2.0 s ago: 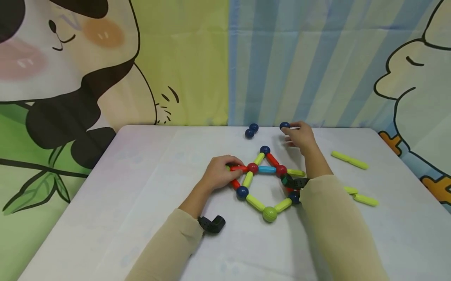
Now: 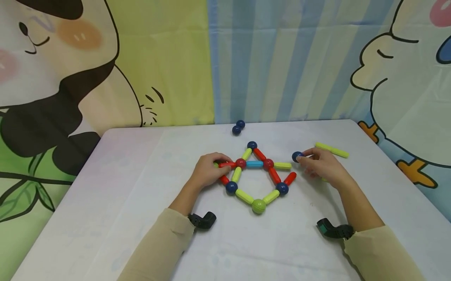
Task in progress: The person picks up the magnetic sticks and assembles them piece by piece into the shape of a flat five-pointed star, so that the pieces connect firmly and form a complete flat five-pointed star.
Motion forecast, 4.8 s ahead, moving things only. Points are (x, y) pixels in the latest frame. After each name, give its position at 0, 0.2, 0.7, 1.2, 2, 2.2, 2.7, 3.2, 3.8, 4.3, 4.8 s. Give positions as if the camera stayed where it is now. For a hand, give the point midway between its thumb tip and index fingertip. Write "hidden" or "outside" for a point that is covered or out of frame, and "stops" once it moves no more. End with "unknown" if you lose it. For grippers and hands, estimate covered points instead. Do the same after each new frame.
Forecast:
dark blue magnetic ball: (297, 157) (296, 162) (296, 167) (296, 169) (289, 155) (288, 154) (275, 147) (270, 146) (253, 142) stops
left hand: (229, 165) (229, 165) (229, 165) (229, 165) (227, 163) (227, 165) (227, 163) (223, 153) (227, 161) stops
right hand: (297, 157) (296, 163) (296, 170) (296, 168) (287, 170) (285, 170) (283, 167) (281, 166) (275, 170) (291, 162) (315, 171)

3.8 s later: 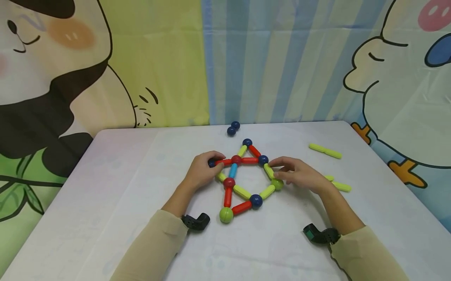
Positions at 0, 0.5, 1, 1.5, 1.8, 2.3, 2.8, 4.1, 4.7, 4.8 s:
lime green magnetic stick: (329, 179) (329, 179) (329, 179) (324, 179) (323, 178) (318, 170) (290, 163) (277, 162) stops
right hand: (269, 171) (285, 163) (309, 172) (321, 179) (319, 179) (313, 171) (286, 163) (280, 161) (294, 163) (298, 165)

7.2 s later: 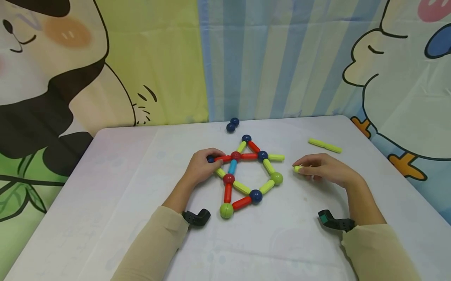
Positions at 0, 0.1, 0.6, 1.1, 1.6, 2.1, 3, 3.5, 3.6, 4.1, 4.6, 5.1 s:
lime green magnetic stick: (302, 169) (299, 170) (287, 170) (284, 169) stops
dark blue magnetic ball: (235, 122) (235, 122) (235, 122) (235, 122) (235, 122) (235, 122) (234, 122) (235, 125) (235, 125) (235, 121) (248, 119) (267, 126)
right hand: (295, 169) (292, 170) (283, 170) (284, 163) (284, 149) (258, 131) (232, 126) (229, 128) (229, 129) (233, 124) (247, 118) (266, 125)

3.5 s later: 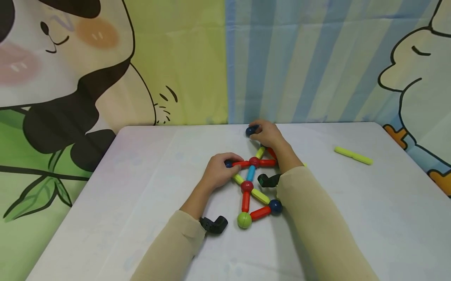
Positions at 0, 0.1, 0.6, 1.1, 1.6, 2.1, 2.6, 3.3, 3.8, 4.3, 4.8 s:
dark blue magnetic ball: (255, 129) (255, 129) (256, 125) (270, 124) (290, 133) (306, 145) (315, 160) (315, 164) (312, 166) stops
right hand: (249, 131) (249, 132) (253, 128) (269, 123) (289, 131) (305, 143) (314, 157) (315, 163) (312, 164) stops

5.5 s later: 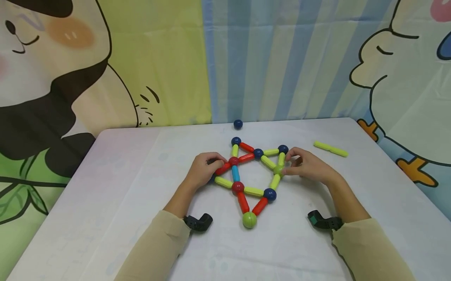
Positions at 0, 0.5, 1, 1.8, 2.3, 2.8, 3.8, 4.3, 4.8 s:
dark blue magnetic ball: (236, 141) (227, 149) (221, 153) (215, 162) stops
lime green magnetic stick: (271, 152) (263, 149) (257, 150) (248, 151) stops
lime green magnetic stick: (281, 159) (275, 153) (270, 154) (260, 152) stops
dark blue magnetic ball: (283, 149) (272, 143) (265, 144) (253, 143) stops
lime green magnetic stick: (322, 146) (322, 146) (322, 146) (322, 146) (322, 146) (315, 152) (305, 148) (289, 156) (283, 162)
lime green magnetic stick: (339, 152) (339, 152) (339, 152) (339, 152) (334, 150) (326, 155) hidden hidden (319, 155)
left hand: (223, 163) (224, 156) (221, 152) (224, 162) stops
right hand: (283, 166) (278, 163) (275, 164) (284, 154) (326, 144) (314, 152) (303, 147) (287, 158) (281, 165)

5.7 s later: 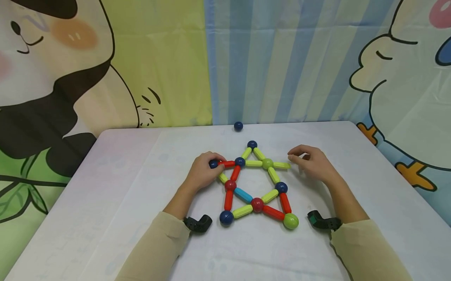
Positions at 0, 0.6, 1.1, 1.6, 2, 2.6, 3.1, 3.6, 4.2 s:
lime green magnetic stick: (318, 158) (318, 158) (315, 159) (314, 158) (314, 155) (308, 153) (297, 163) (295, 171) (290, 178)
right hand: (288, 156) (318, 149) (318, 157) (315, 159) (314, 155) (307, 153) (297, 161) (294, 170) (292, 176)

